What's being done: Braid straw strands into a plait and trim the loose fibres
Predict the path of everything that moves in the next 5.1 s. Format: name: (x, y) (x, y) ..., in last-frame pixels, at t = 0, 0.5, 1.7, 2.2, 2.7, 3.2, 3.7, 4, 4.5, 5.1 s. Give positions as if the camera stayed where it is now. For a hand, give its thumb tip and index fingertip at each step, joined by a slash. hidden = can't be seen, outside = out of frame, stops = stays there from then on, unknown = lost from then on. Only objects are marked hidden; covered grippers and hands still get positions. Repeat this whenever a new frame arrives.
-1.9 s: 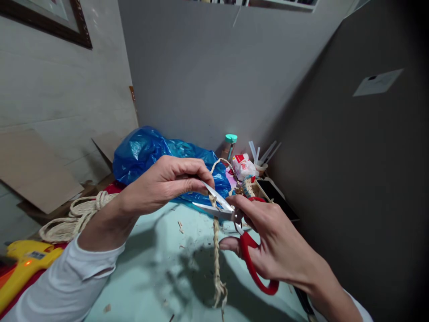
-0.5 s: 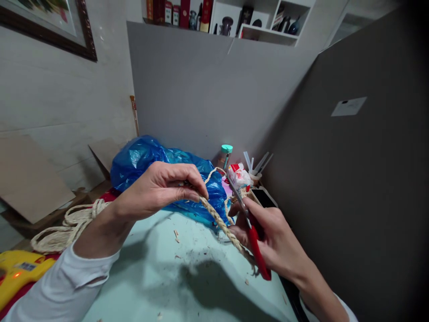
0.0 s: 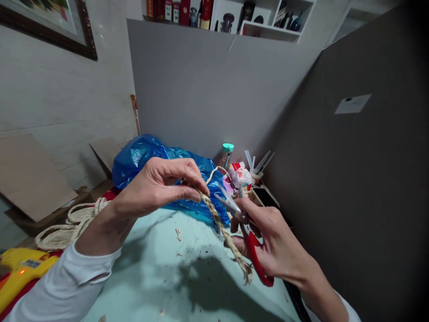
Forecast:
red-handled scissors: (247, 232) (240, 230) (276, 213) (264, 213) (239, 230) (238, 236) (237, 232) (237, 233) (262, 225) (275, 220)
braided straw plait: (210, 207) (218, 224) (225, 211) (222, 212) (219, 221) (216, 191) (216, 191) (215, 192) (215, 202) (219, 203)
left hand: (206, 197)/(210, 194) (213, 193)/(207, 202) (213, 199)/(208, 212) (214, 203)/(211, 214) (210, 201)/(209, 211) (208, 199)/(201, 212) (210, 203)/(206, 212) (207, 204)/(201, 210) (211, 196)/(207, 203) (209, 196)/(209, 200)
right hand: (230, 239)/(233, 223) (230, 227)/(232, 223) (244, 216)/(239, 211) (235, 218)/(233, 213) (212, 253)/(232, 226) (213, 255)/(230, 227) (228, 229)/(233, 223) (233, 227)/(237, 228) (229, 230)/(229, 214) (236, 224)/(246, 219)

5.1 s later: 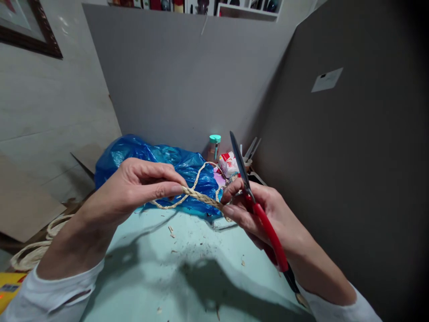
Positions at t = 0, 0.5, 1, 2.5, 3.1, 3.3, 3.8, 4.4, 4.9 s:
red-handled scissors: (255, 204) (249, 195) (267, 183) (233, 202) (226, 253) (229, 279) outside outside outside
braided straw plait: (198, 195) (201, 198) (208, 195) (193, 177) (199, 188) (196, 187) (189, 213) (174, 227) (173, 222)
left hand: (187, 190)/(187, 194) (177, 191)/(192, 193) (201, 199)/(196, 198) (193, 181)/(197, 183) (200, 199)/(204, 207) (200, 223)/(209, 229) (202, 281)/(210, 311) outside outside
right hand: (216, 214)/(228, 207) (220, 194)/(219, 187) (226, 191)/(240, 185) (209, 207)/(214, 196) (195, 251)/(207, 221) (196, 267)/(205, 231) (199, 319)/(207, 294) outside unknown

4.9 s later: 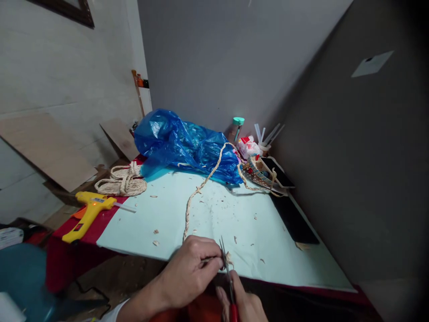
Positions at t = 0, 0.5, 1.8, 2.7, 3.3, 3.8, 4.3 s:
red-handled scissors: (238, 296) (229, 306) (271, 216) (272, 217) (272, 218) (267, 213) (267, 213)
braided straw plait: (213, 171) (216, 175) (224, 166) (212, 167) (209, 170) (212, 169) (210, 165)
left hand: (220, 259)/(207, 273) (225, 266)/(215, 285) (184, 103)/(183, 126) (189, 142)/(190, 150) (176, 135)/(179, 141) (175, 135)/(178, 137) (178, 138)/(181, 136)

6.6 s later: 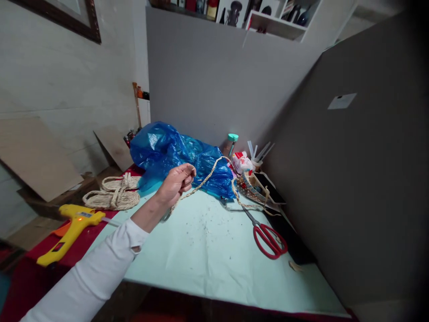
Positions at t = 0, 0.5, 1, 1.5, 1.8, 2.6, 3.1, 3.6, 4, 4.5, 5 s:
braided straw plait: (210, 174) (218, 166) (223, 168) (225, 172) (226, 173) (224, 173) (225, 172) (225, 172) (226, 172) (224, 171) (228, 168)
left hand: (195, 166)/(198, 164) (210, 173)/(208, 184) (223, 187)/(218, 200) (228, 192)/(222, 205) (227, 199)/(224, 210) (221, 202)/(221, 213) (220, 197)/(221, 208) (222, 199)/(229, 203) (223, 200)/(225, 210) (223, 203)/(224, 214) (221, 202)/(218, 216)

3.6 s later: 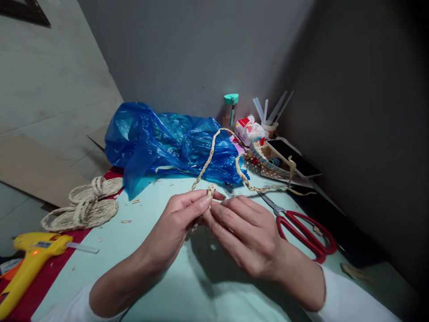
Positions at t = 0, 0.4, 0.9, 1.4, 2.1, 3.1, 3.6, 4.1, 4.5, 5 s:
braided straw plait: (212, 150) (212, 150) (212, 149) (218, 142) (215, 129) (209, 111) hidden hidden (226, 99) (233, 140)
left hand: (215, 196)/(228, 200) (217, 197)/(221, 214) (219, 200)/(222, 218) (216, 199)/(213, 222) (204, 183)/(203, 197) (196, 193)/(204, 200) (178, 168)/(185, 180) (191, 174)/(195, 180) (192, 168)/(196, 175) (189, 170)/(190, 168)
right hand: (216, 223)/(205, 222) (218, 218)/(203, 209) (217, 192)/(212, 196) (222, 186)/(218, 194) (229, 129)/(231, 124) (221, 98)/(224, 89) unknown

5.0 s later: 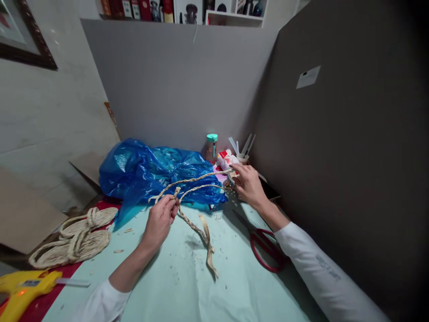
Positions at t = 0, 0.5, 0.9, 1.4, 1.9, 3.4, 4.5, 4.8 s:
braided straw plait: (213, 174) (212, 169) (203, 171) (209, 169) (211, 170) (200, 184) (196, 185) (196, 185)
left hand: (179, 198)/(180, 196) (183, 203)/(185, 211) (190, 217)/(192, 228) (196, 219)/(196, 230) (199, 218)/(201, 225) (192, 223)/(200, 221) (195, 228)/(201, 223) (194, 218)/(202, 222)
right hand: (235, 178)/(229, 167) (233, 183)/(229, 162) (198, 214)/(193, 211) (201, 218)/(196, 219) (205, 213)/(200, 217) (201, 221)/(198, 216) (207, 218)/(203, 224) (207, 220)/(203, 222)

